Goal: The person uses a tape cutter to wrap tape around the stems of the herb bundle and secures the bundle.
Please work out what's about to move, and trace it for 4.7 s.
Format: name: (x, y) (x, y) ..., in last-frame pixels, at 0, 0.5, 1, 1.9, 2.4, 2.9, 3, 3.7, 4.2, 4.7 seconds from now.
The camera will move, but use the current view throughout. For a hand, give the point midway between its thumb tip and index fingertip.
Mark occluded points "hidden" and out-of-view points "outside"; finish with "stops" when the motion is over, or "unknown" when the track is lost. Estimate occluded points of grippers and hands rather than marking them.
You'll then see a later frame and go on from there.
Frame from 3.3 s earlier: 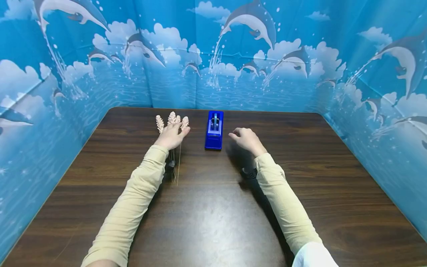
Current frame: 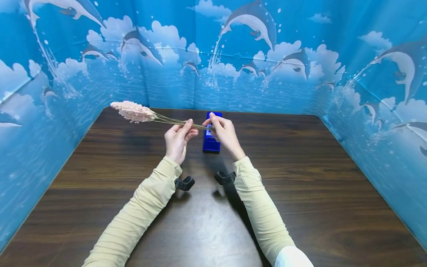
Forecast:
bundle of pale pink herb sprigs: (152, 116) (154, 116) (173, 121) (160, 142) (164, 143) (165, 147) (166, 147) (170, 150) (170, 151) (172, 156)
left hand: (186, 121) (195, 122) (211, 127) (201, 144) (201, 147) (203, 148) (204, 148) (208, 151) (206, 152) (211, 149)
right hand: (202, 120) (205, 128) (222, 129) (223, 142) (218, 147) (219, 147) (220, 146) (224, 137) (213, 134) (214, 130)

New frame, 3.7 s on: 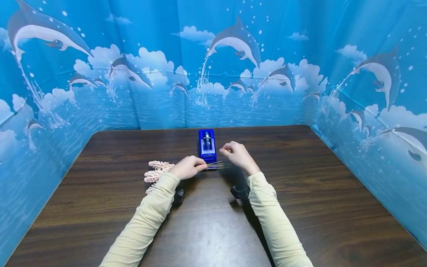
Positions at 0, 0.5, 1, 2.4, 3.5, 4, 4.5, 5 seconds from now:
right hand: (216, 153) (206, 150) (206, 146) (210, 166) (209, 163) (209, 159) stops

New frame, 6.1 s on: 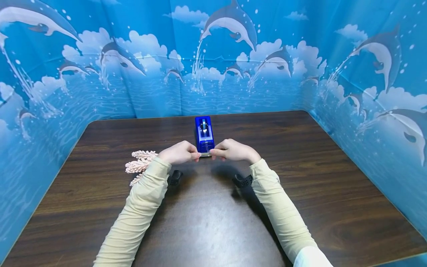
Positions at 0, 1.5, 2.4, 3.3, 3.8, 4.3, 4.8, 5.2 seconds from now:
bundle of pale pink herb sprigs: (147, 162) (149, 162) (150, 166) (153, 160) (150, 167) (149, 164) (152, 162) (157, 161)

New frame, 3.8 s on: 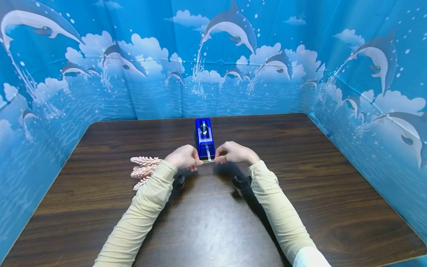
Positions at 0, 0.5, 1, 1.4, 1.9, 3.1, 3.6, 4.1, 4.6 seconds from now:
bundle of pale pink herb sprigs: (150, 168) (150, 165) (153, 162) (157, 162) (157, 160) (154, 160) (153, 165) (155, 162) (157, 159)
left hand: (194, 165) (192, 162) (194, 160) (198, 158) (197, 154) (194, 156) (195, 157) (197, 155) (195, 154)
right hand: (211, 163) (211, 160) (211, 159) (213, 157) (214, 154) (212, 157) (214, 155) stops

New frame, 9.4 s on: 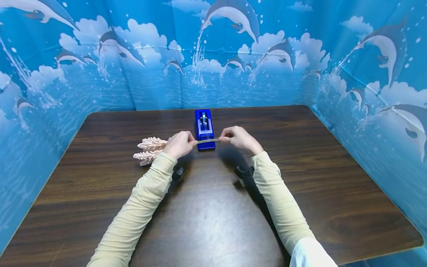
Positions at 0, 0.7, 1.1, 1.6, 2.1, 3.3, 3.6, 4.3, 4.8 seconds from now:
bundle of pale pink herb sprigs: (157, 148) (158, 143) (159, 145) (157, 148) (158, 145) (157, 148) (153, 156) (149, 157) (151, 153)
right hand: (216, 141) (216, 138) (216, 137) (216, 137) (215, 138) (211, 143) (213, 149) (217, 146) (215, 145)

